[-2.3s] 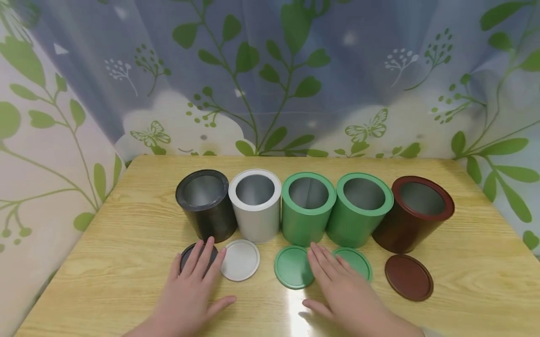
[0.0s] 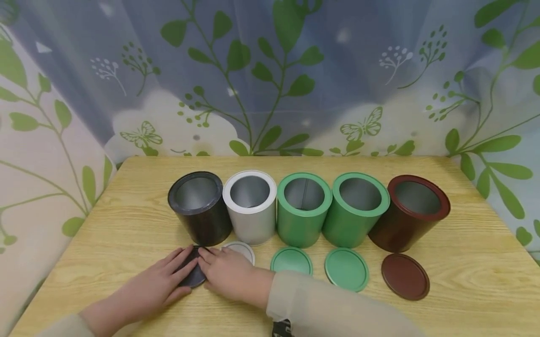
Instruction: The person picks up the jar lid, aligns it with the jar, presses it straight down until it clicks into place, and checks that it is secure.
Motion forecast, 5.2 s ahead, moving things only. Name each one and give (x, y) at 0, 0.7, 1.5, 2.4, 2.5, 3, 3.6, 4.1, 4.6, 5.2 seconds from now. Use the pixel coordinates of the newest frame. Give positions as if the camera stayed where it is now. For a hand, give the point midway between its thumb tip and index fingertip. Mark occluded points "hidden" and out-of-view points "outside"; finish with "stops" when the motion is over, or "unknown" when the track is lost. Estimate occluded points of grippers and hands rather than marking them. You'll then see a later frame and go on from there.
black round lid: (192, 266) (184, 264) (190, 242) (192, 210) (193, 208) (196, 198) stops
left hand: (200, 269) (194, 270) (198, 248) (201, 215) (200, 213) (202, 206) (202, 201) (203, 198) stops
right hand: (206, 268) (200, 265) (210, 243) (209, 213) (209, 210) (209, 204) unknown

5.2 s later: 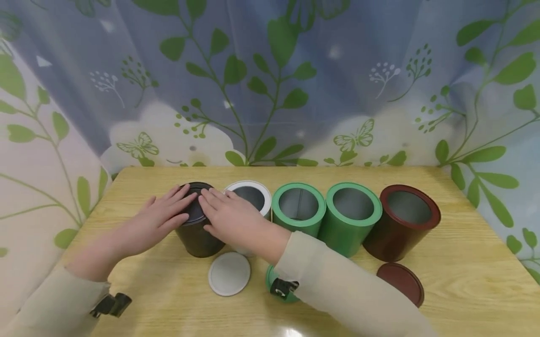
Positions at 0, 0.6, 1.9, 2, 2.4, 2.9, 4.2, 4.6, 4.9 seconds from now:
white round lid: (229, 273) (229, 273) (229, 273) (229, 273) (229, 273) (234, 277) (242, 273) (242, 267) (243, 265)
left hand: (198, 204) (206, 237) (230, 275) (230, 275) (233, 276) (238, 280) (243, 279) (242, 273) (242, 272)
right hand: (206, 212) (222, 239) (249, 271) (248, 271) (246, 272) (246, 273) (253, 275) (254, 268) (255, 268)

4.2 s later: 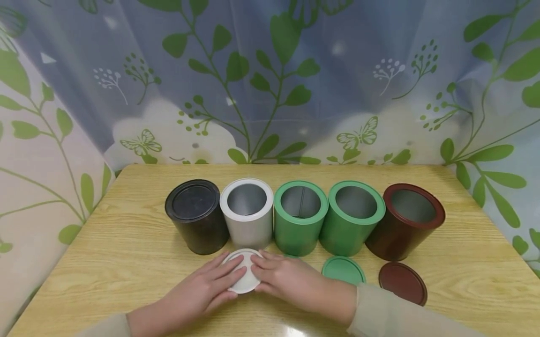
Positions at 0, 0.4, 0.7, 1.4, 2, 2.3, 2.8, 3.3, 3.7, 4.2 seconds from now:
white round lid: (243, 271) (243, 265) (244, 263) (244, 249) (244, 234) (244, 226) (244, 217) (246, 207) (247, 202) (248, 201)
left hand: (244, 276) (243, 271) (244, 269) (243, 257) (241, 241) (243, 233) (243, 223) (244, 215) (245, 210) (246, 207)
right hand: (254, 272) (255, 266) (256, 266) (259, 254) (258, 240) (257, 232) (256, 221) (255, 214) (257, 211) (256, 207)

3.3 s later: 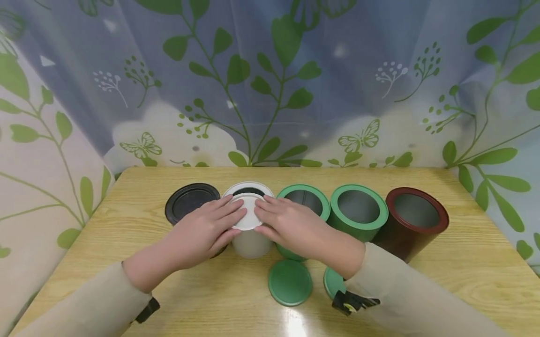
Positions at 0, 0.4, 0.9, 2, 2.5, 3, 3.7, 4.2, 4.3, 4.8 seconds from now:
left hand: (245, 219) (246, 214) (247, 211) stops
right hand: (256, 219) (258, 215) (257, 211) (256, 205) stops

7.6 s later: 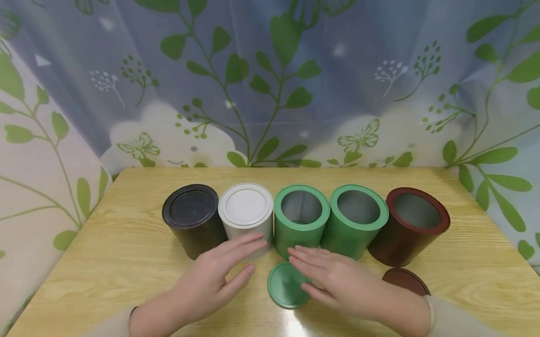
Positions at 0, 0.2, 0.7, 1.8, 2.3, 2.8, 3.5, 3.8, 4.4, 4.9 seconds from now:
green round lid: (289, 285) (289, 285) (289, 284) (289, 282) (293, 271) (297, 266) (299, 245) (301, 237) (302, 229) (302, 225)
left hand: (263, 250) (272, 264) (278, 277) (285, 289) (288, 280) (290, 275) (294, 256) (296, 246) (300, 237) (300, 232)
right hand: (292, 266) (299, 271) (298, 279) (295, 283) (301, 274) (307, 270) (309, 251) (309, 242) (312, 233) (312, 229)

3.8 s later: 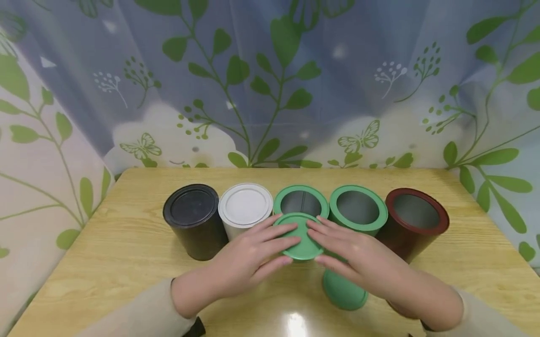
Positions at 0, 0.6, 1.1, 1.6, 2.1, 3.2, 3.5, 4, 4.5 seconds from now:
green round lid: (300, 237) (301, 229) (301, 225) (301, 216) (300, 209) stops
left hand: (295, 246) (299, 237) (299, 232) (298, 223) (299, 217) (299, 213) (299, 213) (299, 216) (299, 218)
right hand: (308, 242) (311, 233) (311, 229) (307, 220) (308, 214) (305, 210) stops

